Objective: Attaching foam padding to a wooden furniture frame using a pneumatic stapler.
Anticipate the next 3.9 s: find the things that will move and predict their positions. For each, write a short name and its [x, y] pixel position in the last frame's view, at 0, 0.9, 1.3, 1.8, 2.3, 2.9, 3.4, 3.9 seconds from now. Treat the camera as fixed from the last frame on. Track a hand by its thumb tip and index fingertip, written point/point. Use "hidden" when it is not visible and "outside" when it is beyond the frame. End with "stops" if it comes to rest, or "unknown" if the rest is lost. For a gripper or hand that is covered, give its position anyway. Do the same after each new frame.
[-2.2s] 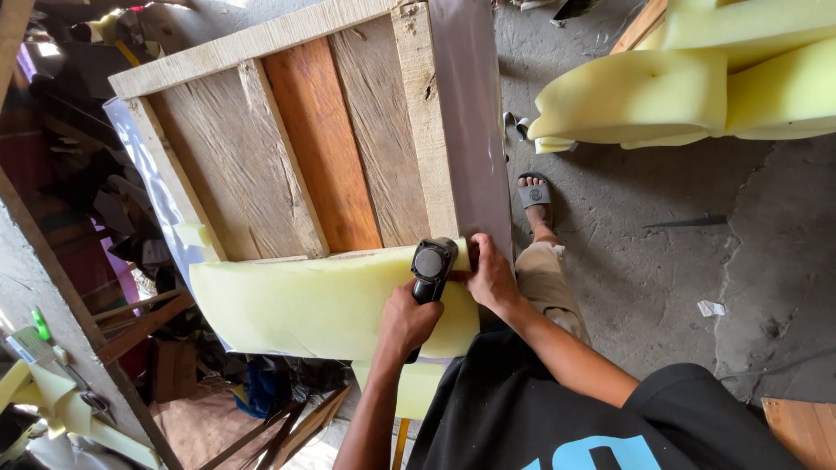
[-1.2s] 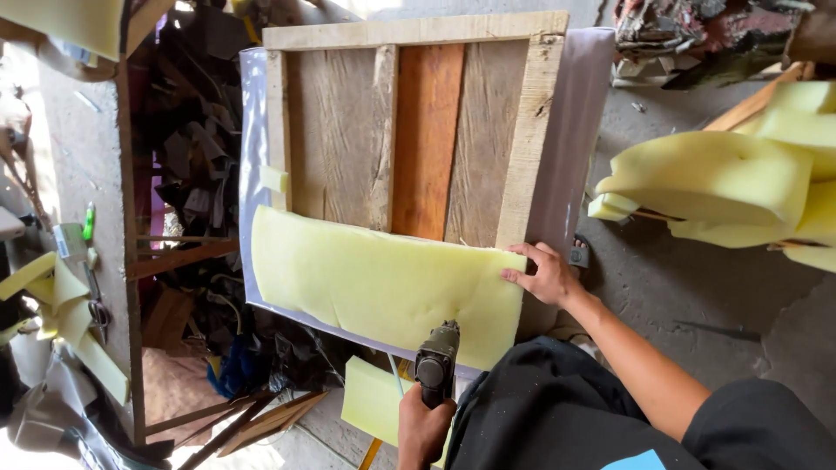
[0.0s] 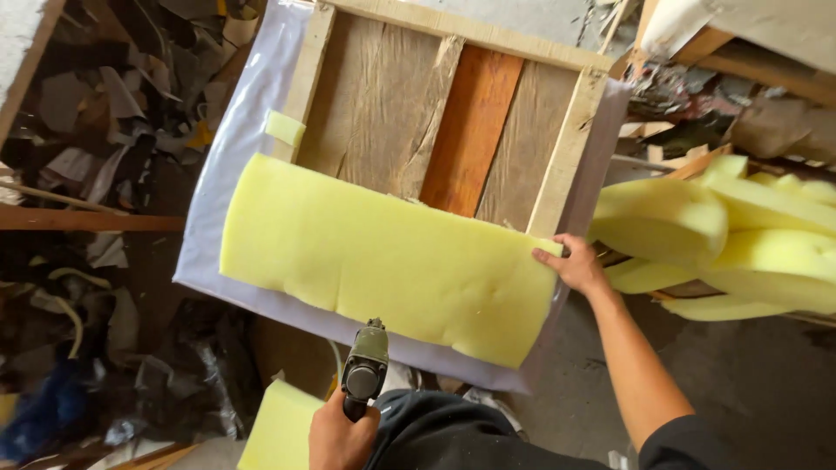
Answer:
black pneumatic stapler: [364, 368] [347, 206] [377, 183] [387, 188] [393, 194] [369, 200] [339, 267] [384, 295]
left hand: [368, 408]/[368, 402] [340, 249]/[329, 246] [367, 215]/[363, 213] [375, 217]/[373, 217] [374, 221]/[376, 219] [355, 236]/[351, 232] [331, 307]/[324, 308] [362, 344]/[371, 332]
right hand: [536, 249]/[553, 237] [403, 233]/[413, 199] [426, 231]/[424, 206] [416, 232]/[428, 209] [428, 233]/[428, 204] [405, 230]/[414, 202] [414, 210]/[418, 202] [544, 241]/[546, 239]

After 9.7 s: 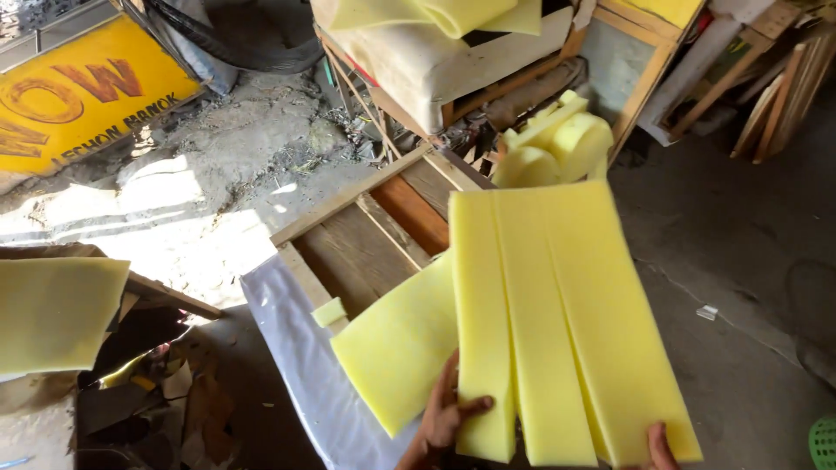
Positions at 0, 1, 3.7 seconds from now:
long yellow foam strip: [614, 320] [380, 251] [594, 232]
long yellow foam strip: [482, 326] [295, 290] hidden
left hand: [493, 400]/[471, 344] [377, 362]/[330, 398] outside
right hand: [651, 412]/[632, 394] [438, 319]/[428, 309] [669, 294]/[661, 276]

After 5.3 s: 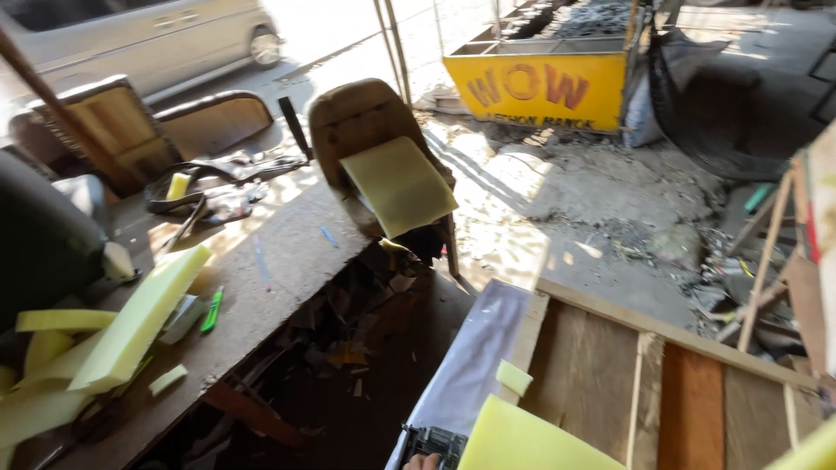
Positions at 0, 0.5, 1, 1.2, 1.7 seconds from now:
long yellow foam strip: hidden [706, 357] [645, 366] [644, 363] [669, 324]

